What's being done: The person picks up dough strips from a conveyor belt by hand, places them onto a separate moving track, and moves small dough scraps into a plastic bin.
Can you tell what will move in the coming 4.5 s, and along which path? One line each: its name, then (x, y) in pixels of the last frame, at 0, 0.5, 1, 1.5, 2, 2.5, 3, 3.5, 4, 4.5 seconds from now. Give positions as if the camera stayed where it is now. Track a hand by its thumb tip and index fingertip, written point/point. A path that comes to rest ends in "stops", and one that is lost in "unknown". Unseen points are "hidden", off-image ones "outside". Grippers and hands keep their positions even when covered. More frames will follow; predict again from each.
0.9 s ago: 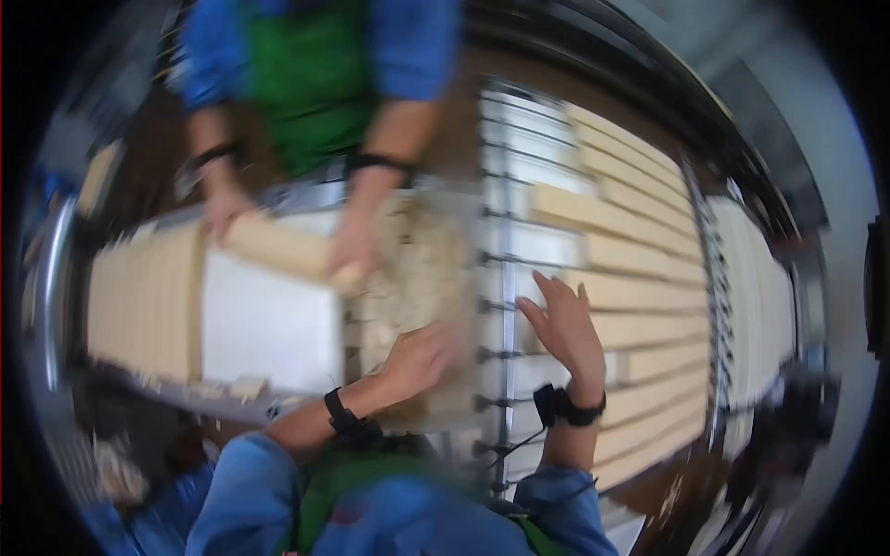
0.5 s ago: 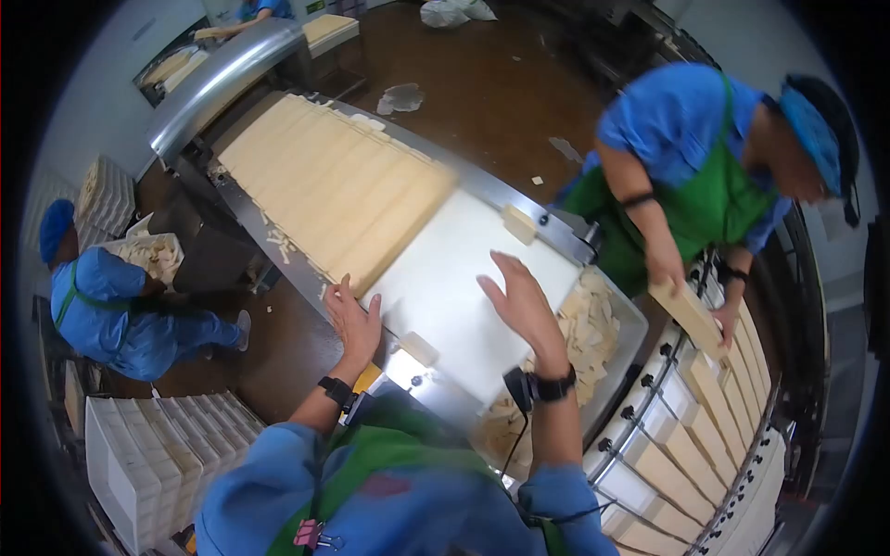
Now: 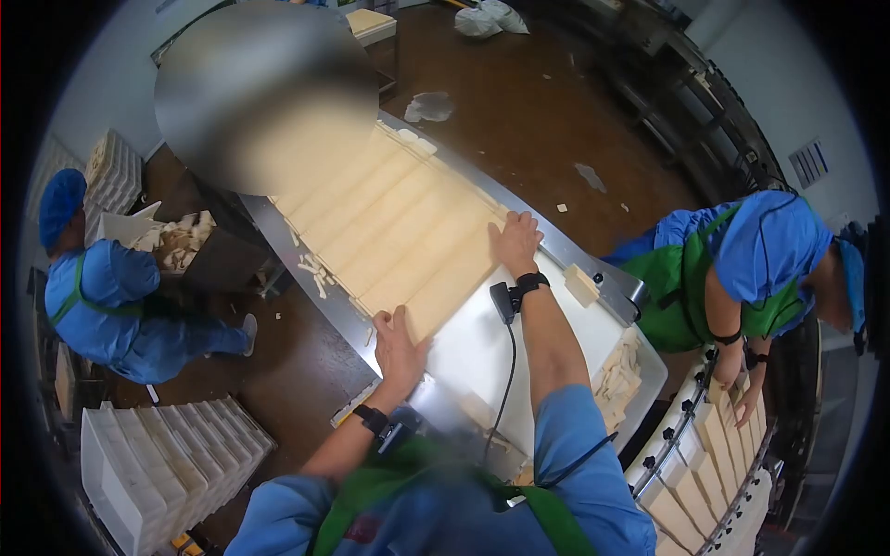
long beige dough strip: (456, 278) (506, 328) (573, 399) (648, 528) (658, 539) (662, 546) hidden hidden hidden hidden
long beige dough strip: (426, 260) (426, 260) (426, 260) (426, 260) (426, 260) (426, 260) (426, 260) (464, 292) (532, 362) (597, 472)
left hand: (428, 340)/(401, 308) (463, 363)/(454, 324) (506, 391)/(522, 356) (625, 522)/(657, 506) (641, 525)/(659, 510) (605, 487)/(623, 466) (427, 355)/(400, 326) (440, 351)/(413, 319) (476, 383)/(482, 333) (549, 464)/(579, 439)
right hand: (488, 229)/(506, 218) (563, 298)/(578, 299) (608, 400)/(623, 404) (666, 531)/(663, 536) (642, 525)/(657, 528) (627, 512)/(655, 506) (533, 322)/(546, 294) (493, 240)/(511, 231) (584, 353)/(600, 358) (632, 489)/(643, 495)

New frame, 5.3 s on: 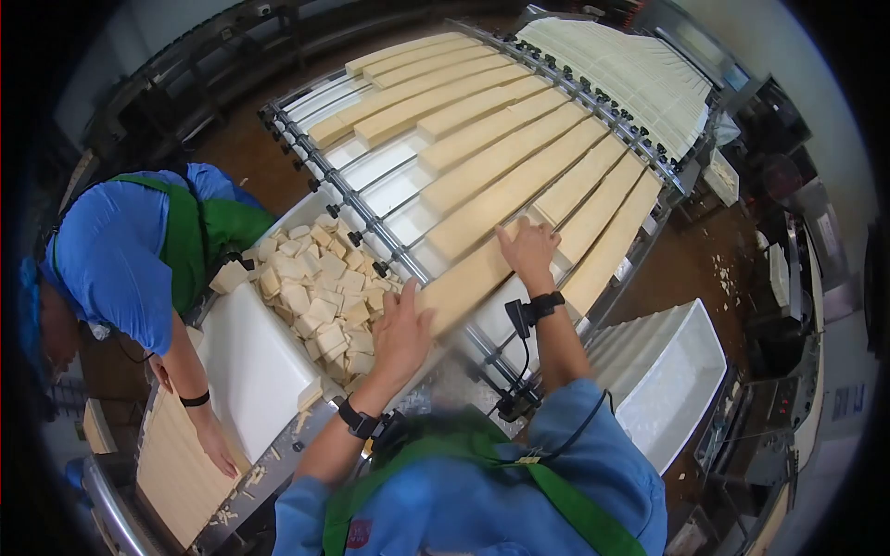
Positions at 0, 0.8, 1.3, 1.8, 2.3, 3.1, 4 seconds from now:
long beige dough strip: (470, 279) (504, 247) (516, 237) stops
left hand: (430, 315)/(414, 280) (393, 328)/(390, 289) (333, 387)/(322, 364) (338, 406)/(327, 382) (340, 407)/(333, 382) (337, 408)/(329, 388) (246, 470)/(232, 484)
right hand: (500, 230)/(525, 224) (450, 306)/(431, 284) (441, 307)/(431, 293) (442, 308)/(431, 295) (451, 304)/(436, 292) (446, 301)/(437, 292) (265, 410)/(240, 385)

